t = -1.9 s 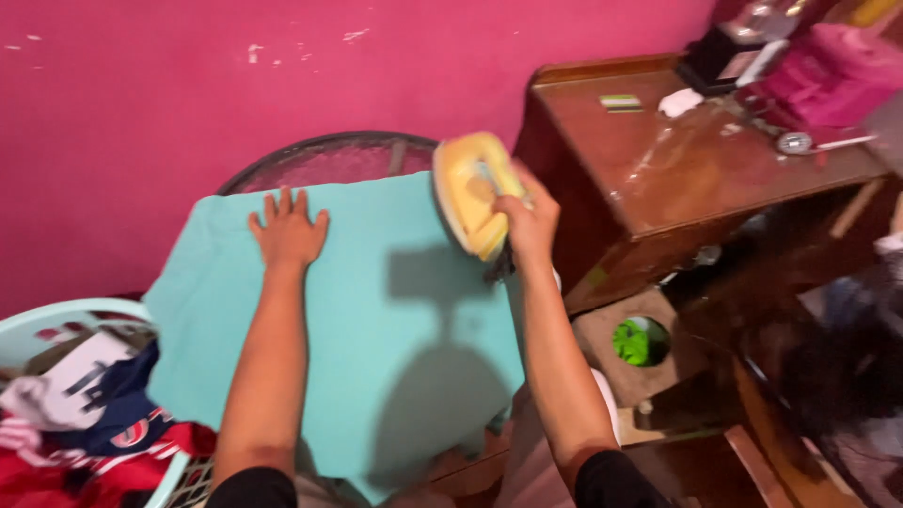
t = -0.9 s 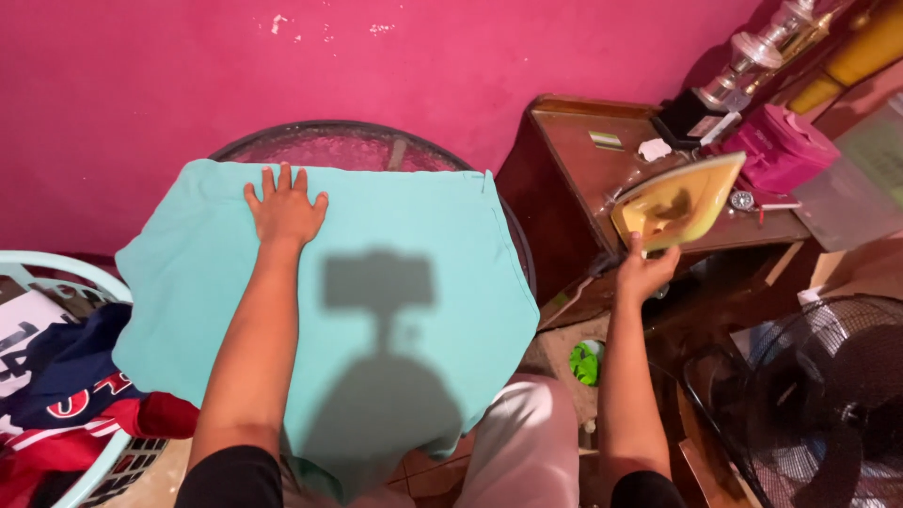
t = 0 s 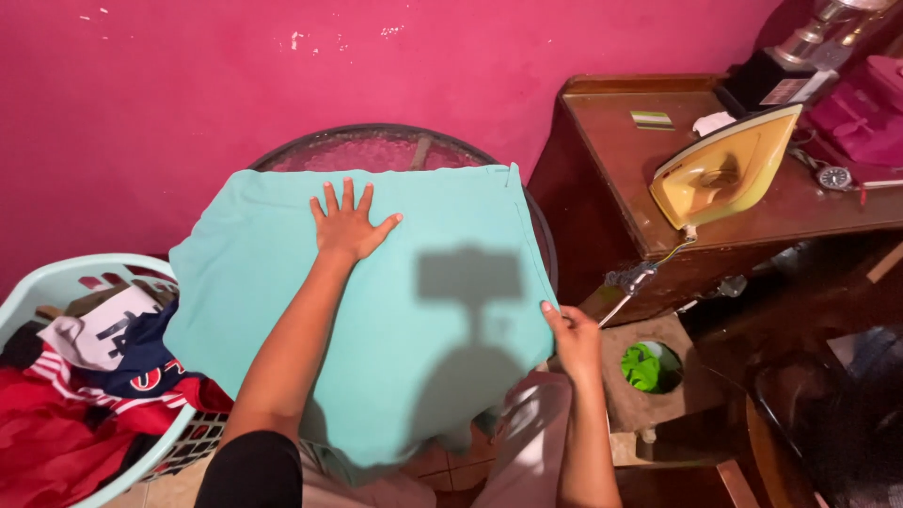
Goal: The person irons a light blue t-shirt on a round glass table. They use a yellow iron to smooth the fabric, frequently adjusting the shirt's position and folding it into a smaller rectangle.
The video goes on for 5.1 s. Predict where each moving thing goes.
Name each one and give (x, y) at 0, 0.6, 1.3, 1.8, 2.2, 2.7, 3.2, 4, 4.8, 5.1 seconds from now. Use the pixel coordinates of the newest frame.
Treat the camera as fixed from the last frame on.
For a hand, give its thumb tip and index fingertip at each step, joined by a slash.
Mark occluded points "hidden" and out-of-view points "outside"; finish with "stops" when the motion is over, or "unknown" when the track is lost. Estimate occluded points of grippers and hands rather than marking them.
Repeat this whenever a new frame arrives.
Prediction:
yellow clothes iron: (721, 171) (721, 171) (721, 171) (721, 171) (709, 170) (579, 211) (447, 261) (447, 215) (442, 200) (432, 222)
light blue t-shirt: (367, 308) (411, 304) (412, 312) (430, 307) (420, 304) (423, 302) (410, 303) stops
left hand: (401, 215)/(368, 190) (517, 227)/(488, 195) (449, 241)/(416, 208) (451, 233)/(428, 204) (359, 204)/(336, 182) (358, 174)/(345, 176) (343, 137)/(312, 99) (364, 216)/(348, 191) stops
right hand: (543, 305)/(548, 310) (618, 352)/(627, 357) (578, 278)/(576, 282) (636, 281)/(684, 283) (694, 193)/(737, 194) (593, 189)/(616, 182) (424, 252)/(457, 229) (421, 195)/(454, 176) (417, 175)/(451, 162) (408, 201)/(442, 187)

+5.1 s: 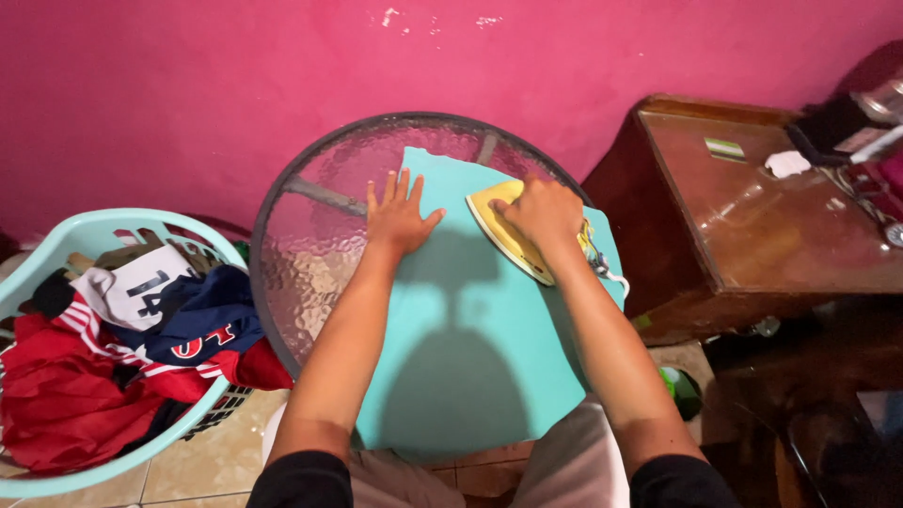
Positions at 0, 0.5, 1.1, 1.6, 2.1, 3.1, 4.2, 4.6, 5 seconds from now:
yellow clothes iron: (523, 230) (518, 209) (486, 205) (487, 206) (478, 185) (473, 168) (455, 154) stops
left hand: (443, 209)/(420, 180) (440, 210)/(419, 179) (430, 204)/(402, 175) (408, 202)/(393, 176) (443, 237)/(405, 186) (446, 215)/(423, 180) (444, 217)/(415, 177) stops
right hand: (494, 203)/(528, 192) (490, 182)/(526, 170) (458, 186)/(486, 167) (458, 186)/(487, 169) (450, 163)/(479, 147) (444, 143)/(475, 129) (427, 136)/(449, 120) (421, 131)/(447, 116) (417, 138)/(445, 119)

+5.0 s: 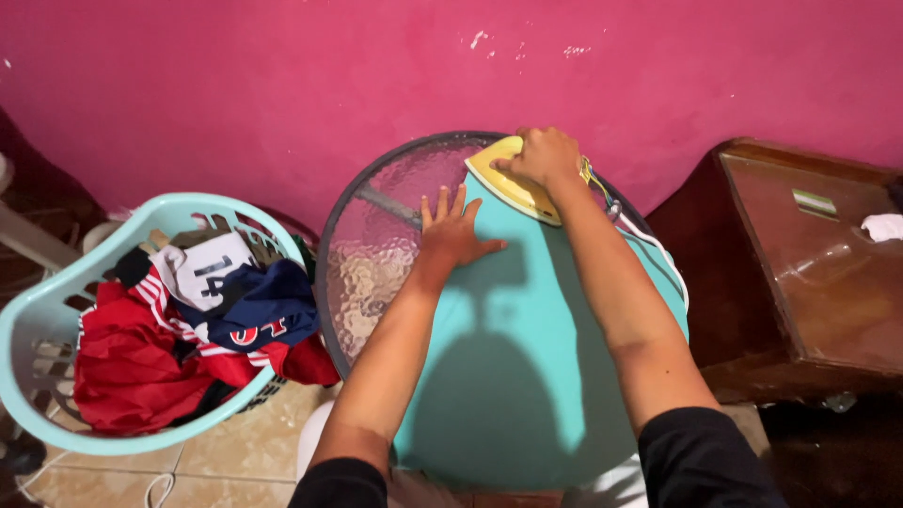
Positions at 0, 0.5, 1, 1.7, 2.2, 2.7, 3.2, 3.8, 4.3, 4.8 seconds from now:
yellow clothes iron: (522, 178) (531, 177) (528, 192) (525, 186) (552, 200) (576, 234) (636, 296) (593, 268) (600, 245) (559, 250)
left hand: (505, 245)/(479, 202) (505, 246)/(477, 201) (508, 244)/(480, 200) (509, 244)/(481, 200) (496, 234)/(477, 198) (468, 216)/(469, 200) (521, 248)/(512, 215) (474, 222)/(477, 206) (458, 219)/(468, 205) (455, 218)/(468, 206)
right hand: (488, 162)/(517, 146) (503, 151)/(533, 141) (497, 168)/(528, 163) (495, 165)/(523, 154) (526, 165)/(560, 164) (563, 201)/(606, 205) (610, 275)/(641, 260) (557, 248)/(590, 237) (565, 228)/(599, 218) (526, 236)/(556, 217)

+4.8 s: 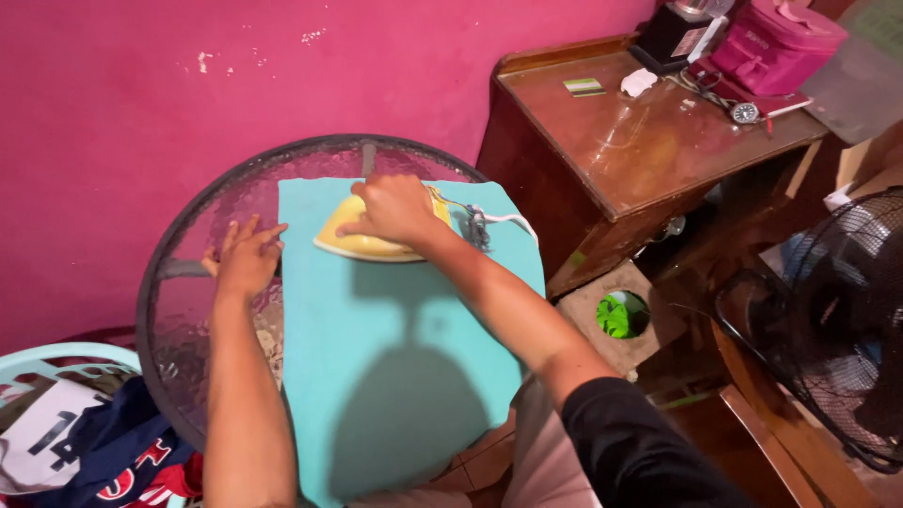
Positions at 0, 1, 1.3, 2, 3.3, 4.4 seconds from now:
yellow clothes iron: (378, 230) (369, 230) (373, 231) (368, 261) (341, 264) (333, 268)
right hand: (337, 234)/(361, 201) (358, 225)/(366, 172) (393, 226)/(394, 187) (363, 280)/(343, 221) (332, 264)/(325, 224) (329, 268)/(323, 229)

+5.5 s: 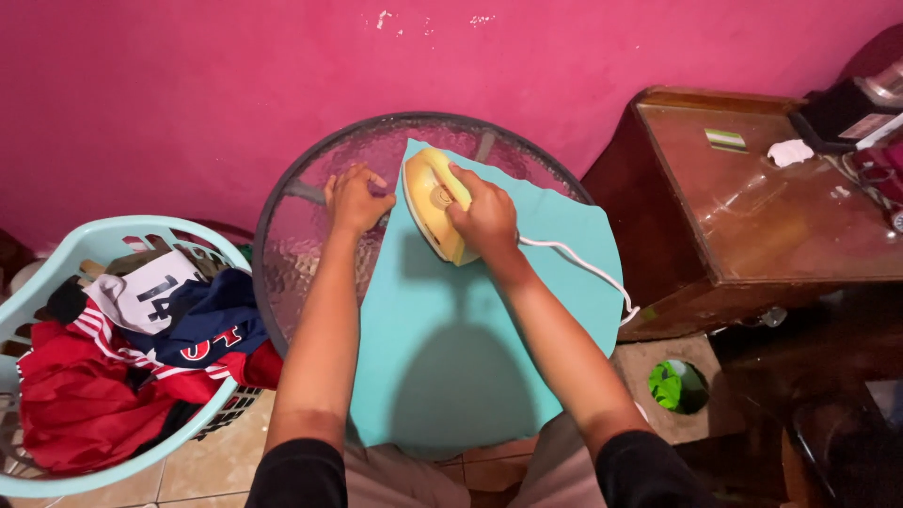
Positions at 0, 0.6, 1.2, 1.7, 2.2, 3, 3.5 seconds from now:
yellow clothes iron: (442, 206) (454, 208) (441, 192) (434, 192) (436, 220) (447, 229) (436, 208)
left hand: (395, 198)/(382, 189) (396, 196)/(383, 185) (393, 195)/(379, 183) (388, 194)/(381, 185) (399, 227)/(388, 183) (400, 233)/(381, 173) (388, 340)/(379, 296)
right hand: (449, 203)/(448, 166) (465, 209)/(464, 169) (452, 198)/(442, 151) (442, 191)/(435, 145) (444, 224)/(434, 171) (453, 227)/(447, 180) (438, 202)/(437, 158)

